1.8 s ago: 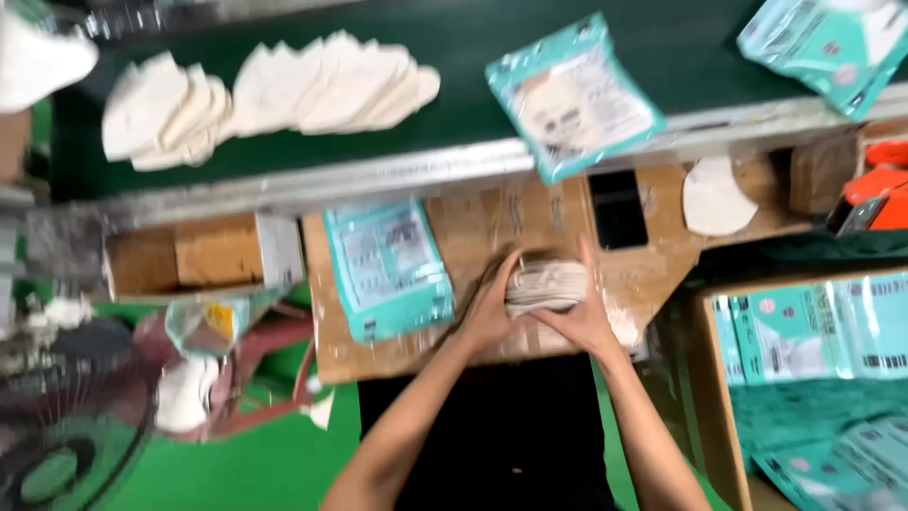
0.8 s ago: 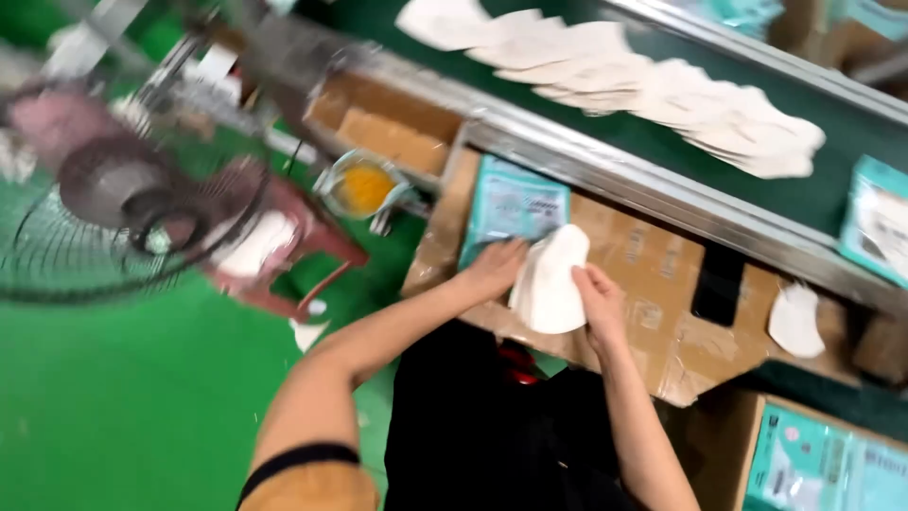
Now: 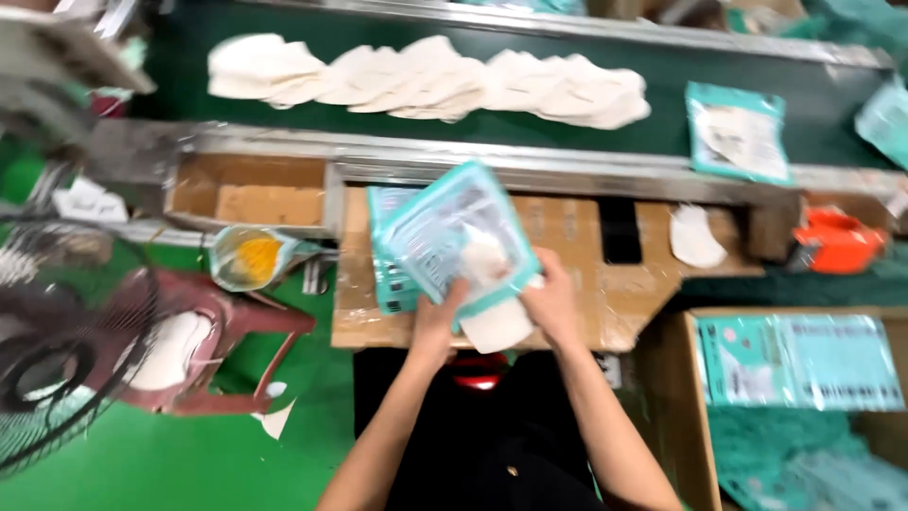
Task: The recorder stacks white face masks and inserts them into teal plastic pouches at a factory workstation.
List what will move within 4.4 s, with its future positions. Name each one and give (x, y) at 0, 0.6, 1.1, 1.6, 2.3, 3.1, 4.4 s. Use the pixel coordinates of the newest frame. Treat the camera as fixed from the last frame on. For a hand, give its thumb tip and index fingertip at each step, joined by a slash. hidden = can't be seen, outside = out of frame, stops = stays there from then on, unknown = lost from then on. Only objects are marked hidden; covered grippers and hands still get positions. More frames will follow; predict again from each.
stack of white face masks: (492, 301) (530, 257) (497, 294) (539, 291) hidden hidden hidden
teal plastic pouch: (460, 241) (544, 255) (512, 268) (572, 243) outside outside outside
stack of white face masks: (565, 89) (565, 89) (565, 89) (565, 89) (598, 67) (577, 260) (508, 259)
left hand: (463, 284)/(462, 271) (553, 357)/(553, 347) (451, 265)/(451, 250) (505, 247)/(513, 238) (635, 120)/(624, 44) (569, 293)/(552, 214) (438, 255)/(444, 247)
right hand: (511, 279)/(520, 256) (561, 293)/(560, 290) (572, 264)/(584, 249) (585, 266)/(587, 262) (765, 90)/(800, 74) (579, 284)/(617, 217) (527, 243)/(524, 230)

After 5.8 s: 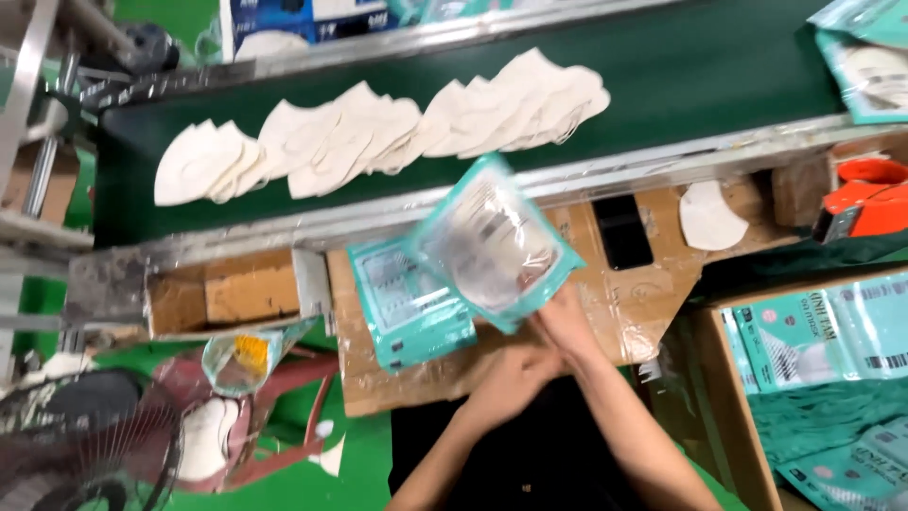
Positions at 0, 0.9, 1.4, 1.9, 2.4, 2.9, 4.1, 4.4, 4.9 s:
stack of white face masks: (492, 248) (521, 350) (515, 324) hidden hidden hidden hidden hidden hidden
teal plastic pouch: (492, 244) (526, 352) (519, 324) (686, 119) stops
stack of white face masks: (340, 139) (340, 139) (340, 139) (379, 151) (550, 306) (555, 305) (539, 329) (536, 307) (452, 333)
left hand: (554, 365)/(553, 354) (477, 315)/(472, 311) (477, 280)/(467, 262) (398, 161)/(403, 137) (539, 337)/(507, 257) (538, 324)/(502, 249) (528, 340)/(505, 286) (517, 341)/(495, 297) (419, 335)/(421, 319)
right hand: (532, 277)/(527, 275) (552, 287)/(553, 289) (534, 272)/(541, 263) (551, 250)/(562, 216) (548, 322)/(556, 263) (550, 313)/(579, 246) (528, 345)/(570, 266) (562, 302)/(560, 281) (472, 310)/(471, 295)

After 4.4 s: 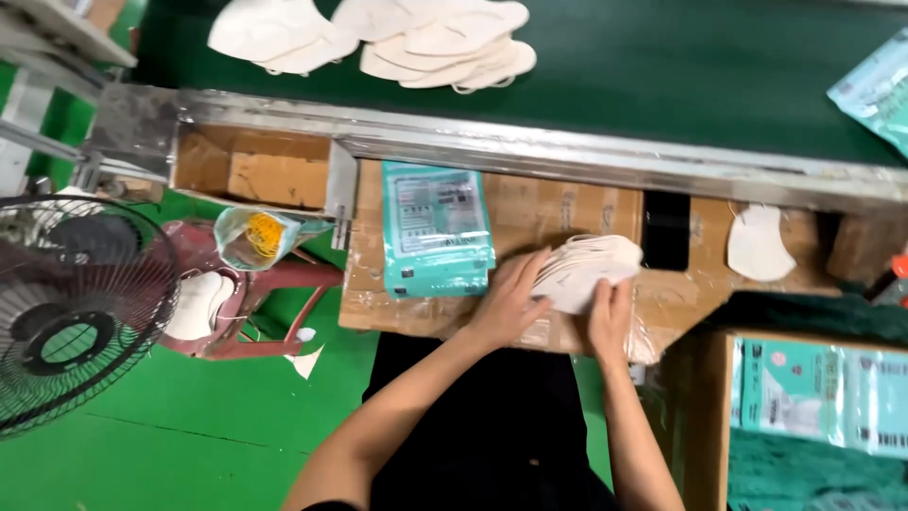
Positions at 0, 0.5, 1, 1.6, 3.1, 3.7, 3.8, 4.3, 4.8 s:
stack of white face masks: (585, 273) (488, 271) (514, 262) (517, 218) (556, 290) hidden hidden hidden hidden
teal plastic pouch: (436, 217) (437, 209) (475, 198) (517, 214) (561, 283) (808, 91) outside stops
stack of white face masks: (440, 40) (440, 40) (440, 40) (440, 40) (440, 40) (466, 36) (458, 35) (629, 297) (578, 277)
left hand: (550, 300)/(545, 249) (454, 264)/(462, 248) (502, 282)/(498, 275) (524, 273)/(523, 256) (528, 259)/(524, 248) (522, 104)/outside (495, 73)/(484, 0) (596, 303)/(629, 255) (556, 299)/(568, 242)
right hand: (602, 281)/(607, 261) (512, 259)/(514, 244) (533, 255)/(541, 238) (550, 263)/(542, 251) (592, 257)/(592, 258) (718, 147)/(783, 116) (642, 172)/(677, 135) (611, 289)/(636, 250) (578, 298)/(628, 235)

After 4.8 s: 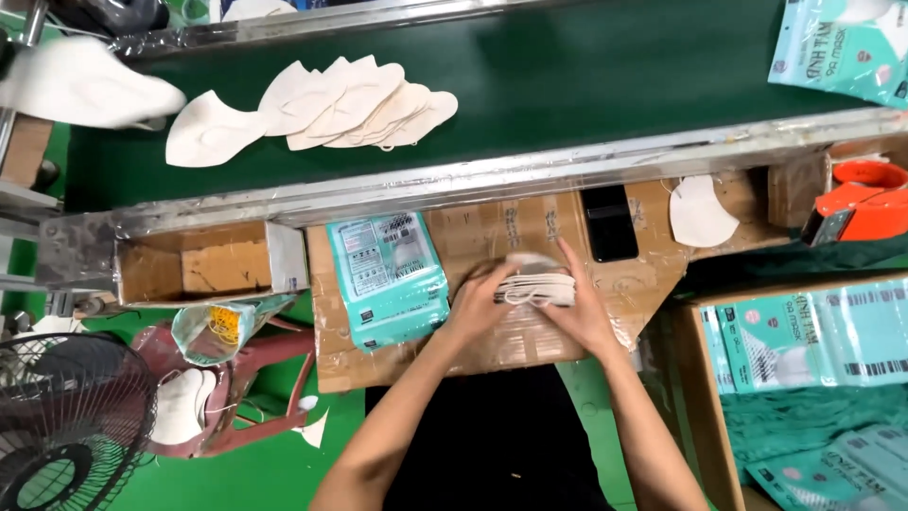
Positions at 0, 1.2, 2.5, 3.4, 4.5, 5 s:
stack of white face masks: (536, 287) (549, 270) (466, 285) (478, 320) hidden hidden
teal plastic pouch: (384, 265) (377, 271) (423, 244) (485, 299) (652, 110) (828, 11)
stack of white face masks: (357, 104) (357, 104) (357, 104) (357, 104) (441, 98) (542, 220)
left hand: (518, 314)/(514, 257) (446, 315)/(449, 295) (444, 286)/(432, 274) (442, 294)/(439, 281) (478, 139)/(414, 69) (528, 241)/(571, 219)
right hand: (534, 311)/(565, 239) (562, 272)/(562, 258) (490, 279)/(494, 259) (538, 289)/(553, 265) (612, 121)/(639, 98) (583, 260)/(589, 228)

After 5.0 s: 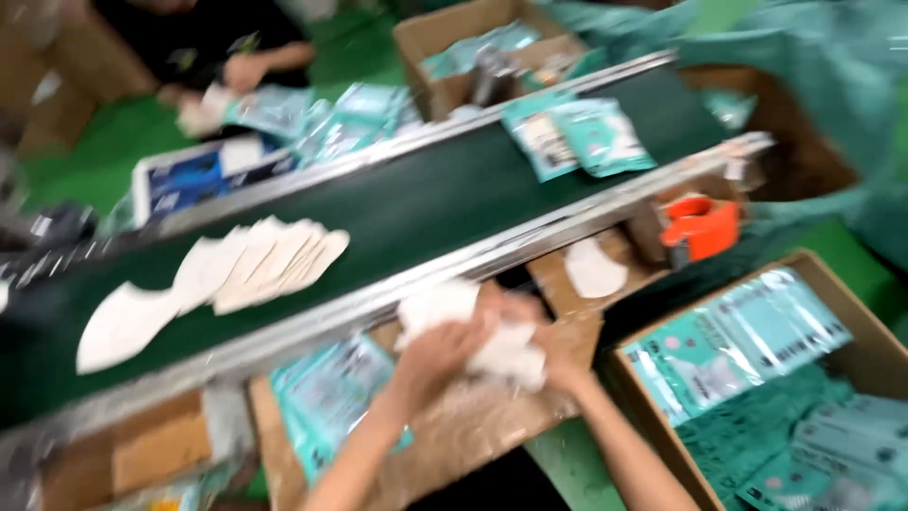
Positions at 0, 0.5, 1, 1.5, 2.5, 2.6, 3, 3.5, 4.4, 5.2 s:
stack of white face masks: (468, 334) (466, 409) (469, 397) (472, 388) (431, 357) (440, 391) (426, 411) (387, 389) (439, 472) (464, 504)
teal plastic pouch: (333, 395) (333, 395) (333, 395) (333, 395) (326, 422) (321, 431) (344, 405) (373, 397) (427, 456) (459, 488)
left hand: (458, 354)/(485, 324) (476, 443)/(431, 379) (479, 436)/(419, 379) (436, 432)/(407, 401) (370, 429)/(368, 421) (349, 437)/(349, 436) (344, 455)/(320, 437) (410, 441)/(399, 421) (363, 450)/(358, 438) (409, 473)/(405, 466)
right hand: (513, 356)/(507, 327) (480, 431)/(481, 365) (473, 440)/(487, 356) (490, 382)/(485, 362) (441, 355)/(437, 350) (442, 389)/(441, 373) (420, 403)/(423, 401) (420, 425)/(409, 419) (468, 401)/(469, 388) (471, 444)/(471, 436)

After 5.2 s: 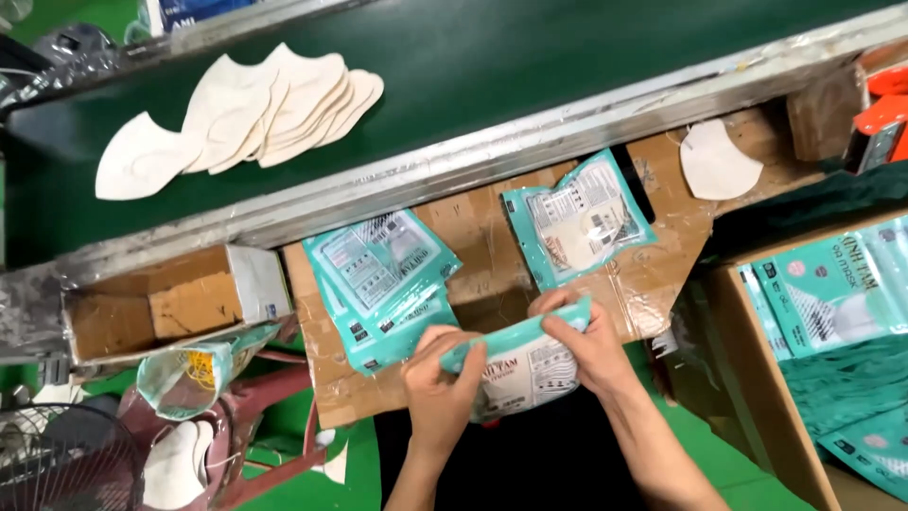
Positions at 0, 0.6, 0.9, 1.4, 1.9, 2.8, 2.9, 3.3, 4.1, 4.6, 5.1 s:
stack of white face masks: (522, 376) (516, 199) (571, 41) (571, 41) (571, 41) (571, 41) (571, 41) (571, 41) (571, 41) hidden hidden
teal plastic pouch: (519, 362) (509, 184) (569, 43) (569, 43) (569, 43) (569, 43) (569, 43) (569, 43) (569, 43) (569, 43) hidden
teal pouch filled with masks: (577, 220) (577, 220) (571, 206) outside outside outside outside outside hidden hidden hidden
stack of white face masks: (277, 106) (277, 106) (277, 106) (277, 106) (277, 106) (533, 230) (568, 263) (557, 273) (571, 276) (554, 251) (497, 217)
pile of empty teal pouches: (383, 288) (383, 288) (383, 288) (395, 274) (368, 278) (380, 298) (380, 298) (380, 298) (380, 298) (380, 298) (365, 299)
left hand: (478, 347)/(475, 340) (462, 172)/(462, 177) (482, 191)/(444, 148) (337, 306)/(313, 290) (332, 293)/(275, 284) (518, 278)/(530, 228) (542, 315)/(491, 225) (559, 315)/(509, 240) (550, 311)/(525, 253) (407, 323)/(405, 307) (418, 290)/(415, 288)
right hand: (543, 324)/(544, 317) (585, 257)/(594, 187) (585, 245)/(558, 211) (548, 154)/(539, 122) (418, 245)/(408, 197) (542, 264)/(535, 222) (555, 280)/(555, 232) (556, 295)/(595, 216) (565, 296)/(575, 254) (577, 261)/(581, 251) (506, 205)/(504, 193)

